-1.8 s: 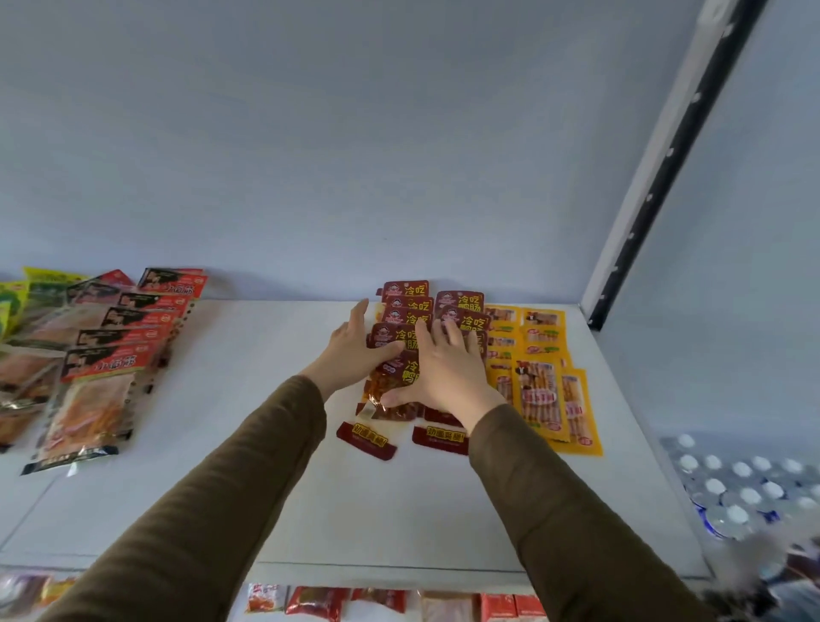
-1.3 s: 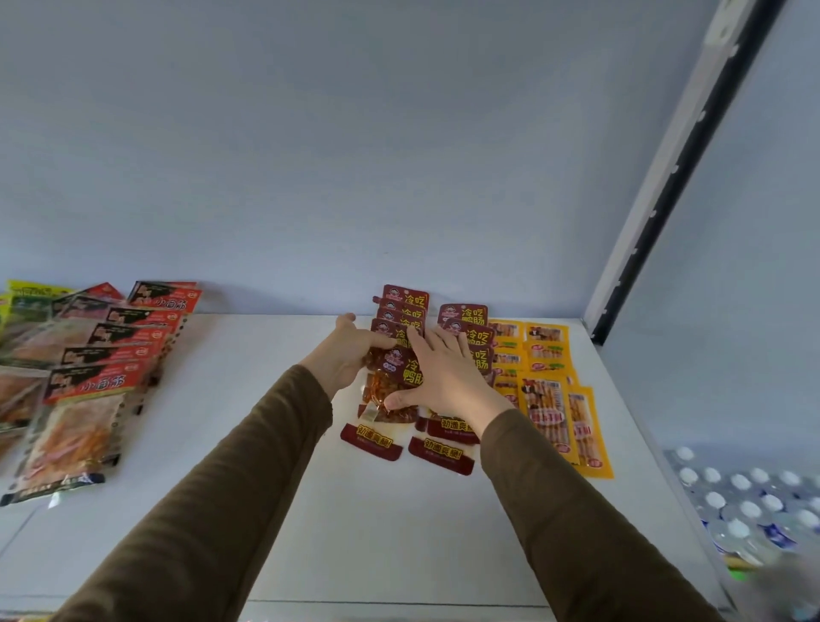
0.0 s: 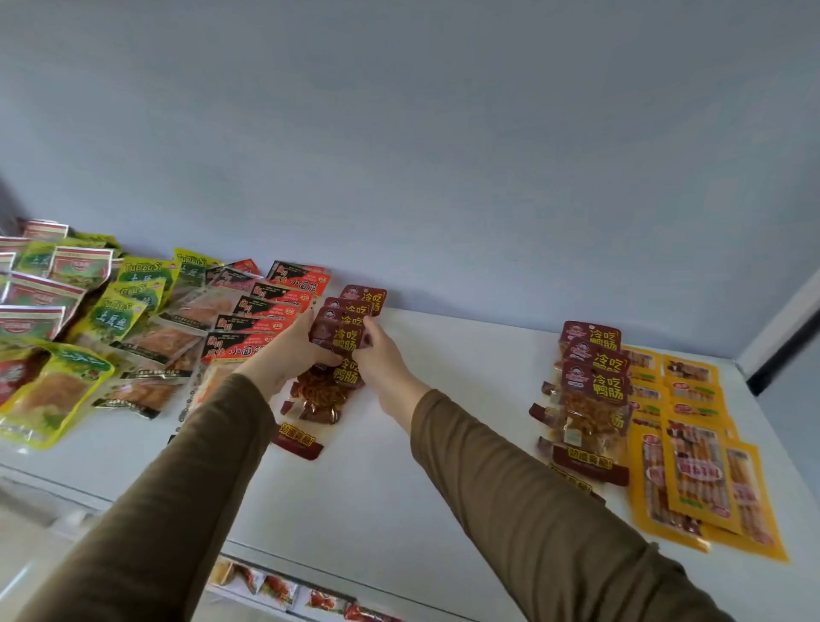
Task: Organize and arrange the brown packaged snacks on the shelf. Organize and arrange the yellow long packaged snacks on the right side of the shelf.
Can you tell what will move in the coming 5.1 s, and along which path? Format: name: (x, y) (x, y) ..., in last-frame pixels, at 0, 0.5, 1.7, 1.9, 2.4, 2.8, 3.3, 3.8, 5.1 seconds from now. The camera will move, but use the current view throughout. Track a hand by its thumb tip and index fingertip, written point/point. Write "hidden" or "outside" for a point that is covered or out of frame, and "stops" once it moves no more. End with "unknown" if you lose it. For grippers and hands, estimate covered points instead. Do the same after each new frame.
stack of brown snack packets: (591, 400) (591, 400) (580, 402) (577, 397) (539, 384) (440, 377) (390, 387) stops
left hand: (344, 359)/(322, 314) (351, 362)/(329, 309) (589, 362)/(579, 350) (587, 370)/(568, 338) (534, 376)/(511, 330) (444, 371)/(431, 319) (399, 371)/(386, 330) (495, 355)/(489, 320) (682, 441)/(661, 394)
right hand: (360, 349)/(362, 316) (387, 352)/(386, 320) (550, 465)/(588, 380) (547, 462)/(585, 374) (520, 414)/(572, 337) (453, 371)/(471, 352) (420, 381)/(418, 361) (548, 384)/(551, 358) (683, 447)/(714, 420)

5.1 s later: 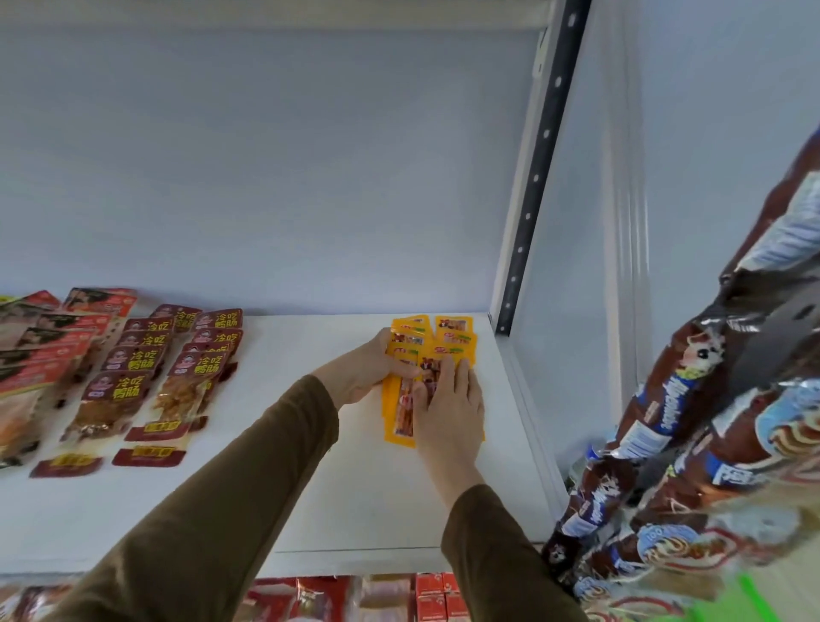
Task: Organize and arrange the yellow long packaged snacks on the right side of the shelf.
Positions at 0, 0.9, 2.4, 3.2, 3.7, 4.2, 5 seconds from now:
stack of long yellow snack packets: (406, 378) (319, 383) (285, 373) (259, 379) (257, 364) stops
stack of long yellow snack packets: (456, 365) (460, 372) (437, 379) (437, 379) (440, 374) (454, 368) (380, 355)
left hand: (422, 375)/(416, 344) (322, 383)/(311, 346) (276, 362)/(266, 330) (286, 360)/(270, 310) (433, 339)/(419, 313) (462, 326)/(436, 313) (387, 330)/(381, 313)
right hand: (423, 379)/(450, 356) (399, 342)/(407, 321) (271, 342)/(272, 337) (316, 338)/(313, 311) (433, 373)/(464, 352) (448, 369)/(482, 344) (367, 353)/(418, 328)

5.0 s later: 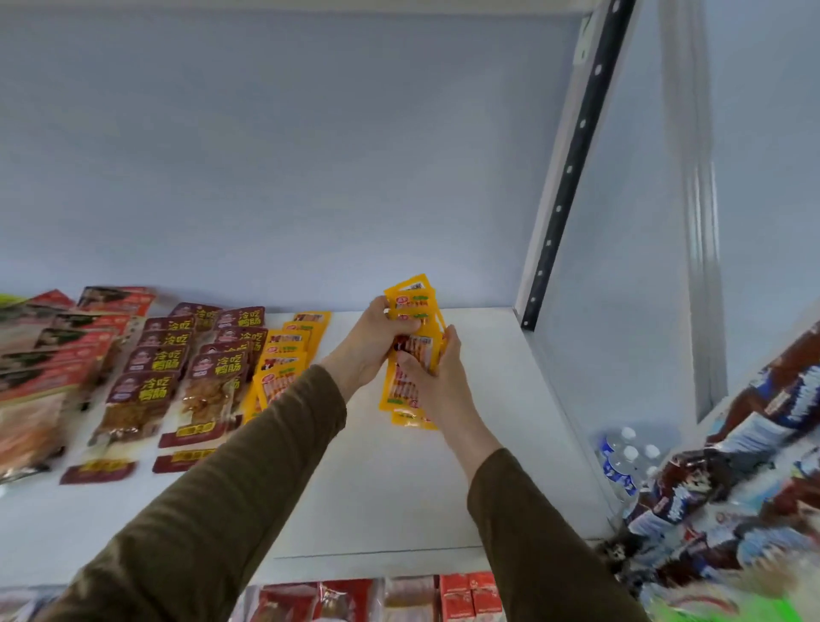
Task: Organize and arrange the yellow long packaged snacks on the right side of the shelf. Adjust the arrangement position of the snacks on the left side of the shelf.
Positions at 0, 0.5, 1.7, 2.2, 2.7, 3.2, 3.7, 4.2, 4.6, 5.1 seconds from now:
stack of long yellow snack packets: (414, 351) (349, 365) (354, 374) (354, 374) hidden hidden hidden hidden hidden hidden
left hand: (417, 325)/(409, 308) (354, 327)/(349, 314) (175, 437)/(148, 378) outside outside outside outside outside outside outside
right hand: (400, 350)/(449, 323) (337, 376)/(381, 334) (214, 408)/(214, 378) outside outside outside outside outside outside outside

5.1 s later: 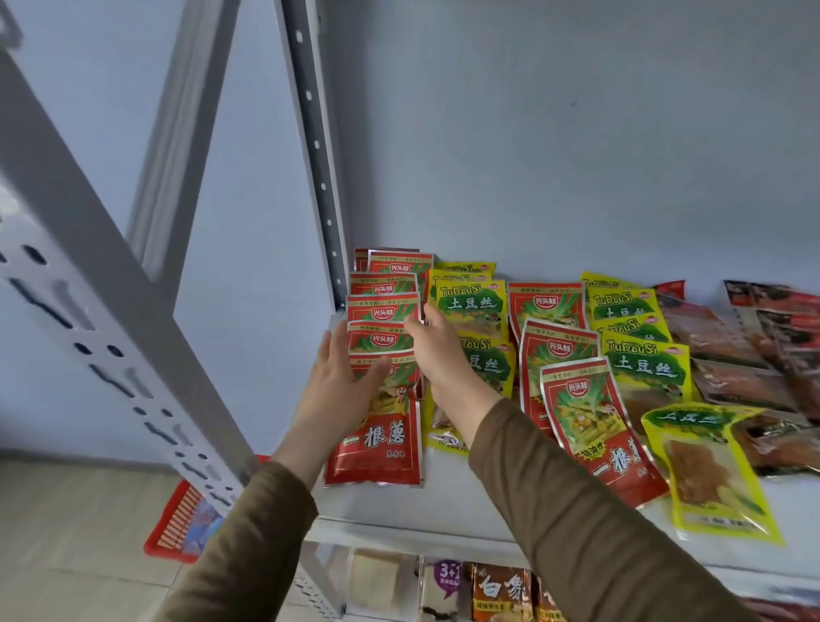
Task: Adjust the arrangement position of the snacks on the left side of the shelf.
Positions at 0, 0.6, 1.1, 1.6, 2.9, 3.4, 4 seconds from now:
left hand: (389, 354)/(349, 316) (387, 279)/(390, 293) (379, 280)/(383, 292) (363, 279)/(368, 306) (460, 413)/(449, 360) (499, 400)/(487, 351) (506, 362)/(476, 312)
right hand: (410, 311)/(407, 303) (419, 290)/(407, 287) (412, 278)/(405, 272) (421, 285)/(405, 296) (475, 347)/(473, 324) (508, 345)/(510, 323) (507, 313)/(503, 309)

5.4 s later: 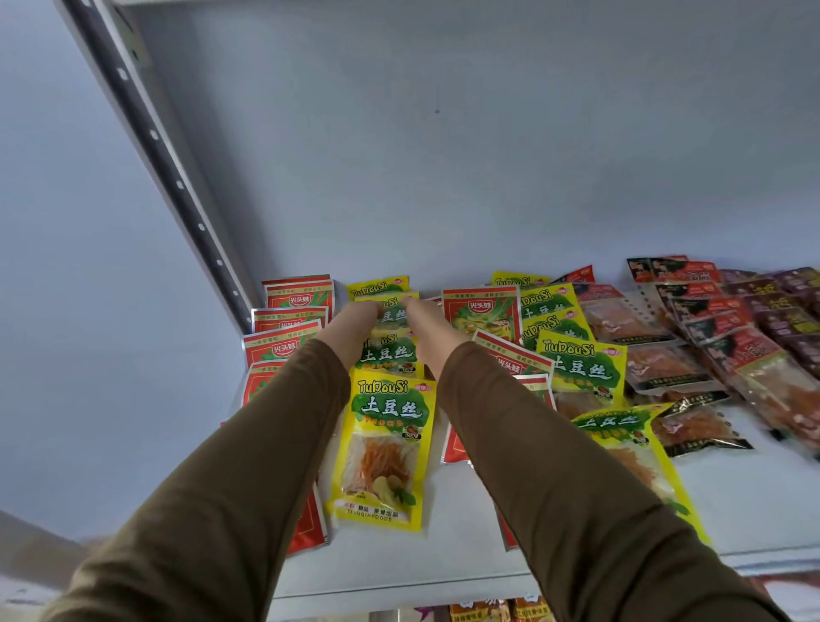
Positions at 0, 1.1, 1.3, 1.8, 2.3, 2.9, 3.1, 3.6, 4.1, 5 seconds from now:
row of red and green snack bags: (282, 359) (282, 359) (282, 359) (282, 359) (282, 359) (282, 359) (266, 419) (266, 415) (292, 398) (292, 398)
row of red and green snack bags: (502, 359) (502, 359) (502, 359) (502, 359) (502, 359) (502, 359) (502, 359) (502, 359) (502, 359) (480, 397)
left hand: (384, 314)/(385, 316) (369, 313)/(364, 309) (391, 331)/(390, 297) (426, 430)/(402, 374) (420, 424)/(402, 369) (373, 422)/(349, 356) (338, 417)/(306, 358) (360, 427)/(338, 363) (528, 407)/(502, 335) (560, 434)/(511, 375)
right hand: (406, 307)/(408, 315) (408, 298)/(393, 301) (409, 294)/(403, 298) (391, 328)/(386, 340) (392, 334)/(398, 342) (387, 329)/(404, 309) (375, 345)/(391, 322) (375, 360)/(394, 335) (502, 313)/(509, 301) (509, 323)/(498, 329)

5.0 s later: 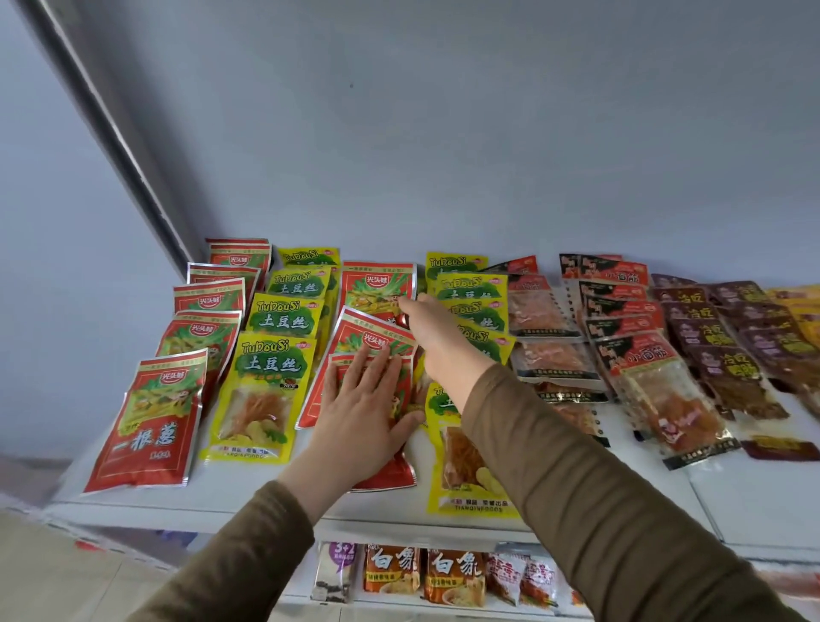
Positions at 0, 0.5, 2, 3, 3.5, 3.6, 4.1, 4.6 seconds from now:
left hand: (423, 405)/(398, 348) (405, 377)/(380, 326) (402, 370)/(375, 314) (350, 260)/(338, 253) (347, 252)/(340, 256) (346, 254)/(340, 258) (392, 374)/(386, 335) (401, 404)/(372, 359)
right hand: (404, 298)/(403, 304) (389, 299)/(388, 304) (373, 271)/(379, 275) (372, 278)/(371, 277) (369, 285)/(375, 293) (367, 292)/(373, 295) (369, 292)/(374, 294) (388, 318)/(401, 310)

